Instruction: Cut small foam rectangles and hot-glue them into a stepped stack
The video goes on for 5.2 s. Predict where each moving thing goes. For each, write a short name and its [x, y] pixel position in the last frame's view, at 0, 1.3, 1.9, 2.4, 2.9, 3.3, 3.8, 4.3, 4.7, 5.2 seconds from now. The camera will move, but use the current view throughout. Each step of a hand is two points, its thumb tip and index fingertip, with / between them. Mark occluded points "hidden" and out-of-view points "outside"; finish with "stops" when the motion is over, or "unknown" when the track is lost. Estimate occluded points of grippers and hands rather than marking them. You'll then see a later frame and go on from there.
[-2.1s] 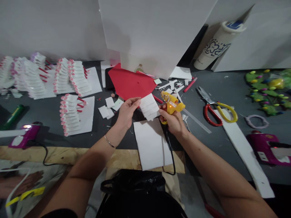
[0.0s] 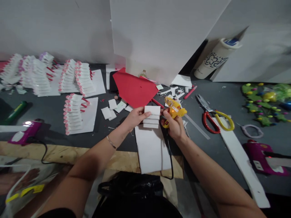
yellow hot glue gun: [174, 110] [173, 114] [170, 116] [171, 111] [166, 111] [171, 110] [173, 112] [161, 122] stops
stepped white foam stack: [152, 117] [148, 119] [148, 119] [148, 119] [147, 118] [148, 114] stops
small white foam rectangle: [120, 107] [122, 105] [139, 108] [135, 116] [127, 109] stops
left hand: [153, 114]/[153, 112] [120, 108]/[121, 108] [135, 108]/[134, 105] [132, 112]/[137, 109] [140, 117]/[140, 117] [142, 114]/[142, 110] [143, 113]/[139, 109] [143, 114]/[142, 108] stops
right hand: [164, 111]/[165, 113] [167, 114]/[164, 118] [164, 118]/[160, 121] [158, 115]/[161, 116] [155, 118]/[157, 116] [158, 116]/[163, 114] [161, 116]/[162, 117] [153, 128]/[154, 131] stops

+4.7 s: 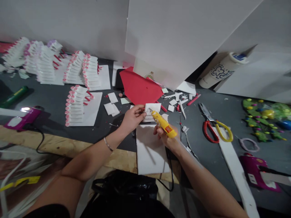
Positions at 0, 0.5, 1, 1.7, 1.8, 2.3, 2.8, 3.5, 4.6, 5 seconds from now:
yellow hot glue gun: [165, 125] [165, 125] [166, 124] [170, 122] [170, 122] [176, 117] [179, 115] [182, 115] [173, 117] [172, 117]
stepped white foam stack: [151, 113] [151, 113] [151, 112] [150, 110] [149, 110] [149, 109] [156, 115] [160, 114] [154, 122] [154, 123]
small white foam rectangle: [132, 107] [132, 107] [132, 107] [132, 107] [132, 107] [132, 107] [132, 107] [135, 116] [150, 115] [150, 116]
left hand: [146, 115]/[146, 108] [146, 115]/[146, 108] [146, 114]/[146, 107] [144, 112]/[143, 106] [144, 112]/[143, 105] [144, 111]/[142, 105] [152, 117]/[150, 112] [133, 117]/[138, 114] [146, 113]/[145, 112] [145, 113]/[145, 112]
right hand: [156, 129]/[156, 133] [155, 129]/[157, 133] [156, 128]/[158, 132] [160, 124]/[162, 131] [160, 124]/[162, 130] [163, 119]/[166, 123] [164, 118]/[169, 119] [167, 117]/[171, 118] [160, 122]/[163, 120] [160, 122]/[163, 120]

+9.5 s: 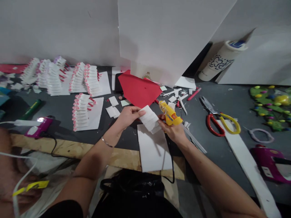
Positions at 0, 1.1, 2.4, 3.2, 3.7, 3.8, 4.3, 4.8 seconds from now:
yellow hot glue gun: [170, 114] [169, 115] [174, 115] [174, 115] [173, 115] [172, 115] [183, 110] [169, 114]
stepped white foam stack: [151, 121] [149, 121] [140, 122] [140, 122] [140, 122] [140, 122] [144, 120] [141, 115]
small white foam rectangle: [146, 114] [145, 114] [140, 113] [140, 113] [140, 113] [140, 113] [143, 112] [141, 107]
small white foam rectangle: [111, 111] [111, 111] [111, 114] [138, 108] [150, 121] [150, 119] [157, 116] [157, 116]
left hand: [146, 113]/[145, 113] [146, 112]/[143, 115] [115, 117]/[115, 113] [145, 114]/[138, 104] [151, 120]/[153, 115] [143, 113]/[146, 109] [138, 114]/[136, 116] [139, 111]/[136, 112]
right hand: [157, 121]/[162, 119] [157, 121]/[162, 120] [163, 118]/[164, 119] [162, 119]/[164, 119] unknown

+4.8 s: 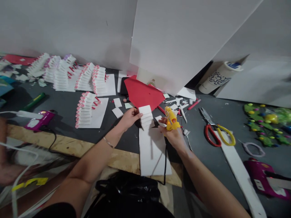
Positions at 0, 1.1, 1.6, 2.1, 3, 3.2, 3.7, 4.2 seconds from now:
yellow hot glue gun: [171, 120] [171, 119] [171, 120] [180, 115] [169, 119] [175, 117] [179, 117] [175, 117]
stepped white foam stack: [146, 117] [154, 124] [156, 131] [149, 125] [148, 137] [149, 138] [150, 134] [151, 135]
small white foam rectangle: [145, 110] [152, 115] [155, 121] [151, 116] [153, 129] stops
left hand: [143, 115]/[139, 115] [151, 120]/[145, 118] [153, 126]/[148, 124] [147, 119]/[144, 118] [151, 131]/[149, 129] [151, 131]/[149, 129] [151, 127]/[150, 126] [151, 126]/[149, 127]
right hand: [159, 125]/[164, 121] [158, 125]/[162, 121] [160, 123]/[162, 121] [169, 119]/[170, 119] [163, 126]/[170, 126] [167, 122]/[171, 121] [166, 122]/[169, 120] [164, 123]/[165, 123]

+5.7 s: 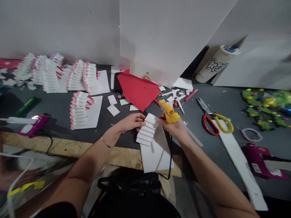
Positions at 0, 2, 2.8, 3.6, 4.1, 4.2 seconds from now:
yellow hot glue gun: [169, 113] [170, 111] [170, 112] [172, 110] [179, 110] [168, 117]
stepped white foam stack: [147, 131] [147, 128] [148, 128] [150, 126] [145, 120] [146, 119]
small white foam rectangle: [150, 125] [149, 123] [150, 122] [152, 121] [146, 117] [146, 117]
small white foam rectangle: [152, 120] [151, 116] [151, 116] [153, 114] [147, 111] [146, 110]
left hand: [147, 125]/[146, 122] [146, 118]/[144, 120] [147, 117]/[145, 119] [149, 122]/[147, 118] [143, 114]/[140, 112] [143, 113]/[140, 112]
right hand: [157, 119]/[160, 119] [159, 116]/[159, 118] [157, 116]/[161, 116] [158, 115]/[162, 116] [173, 110]/[168, 113] [163, 118]/[159, 122]

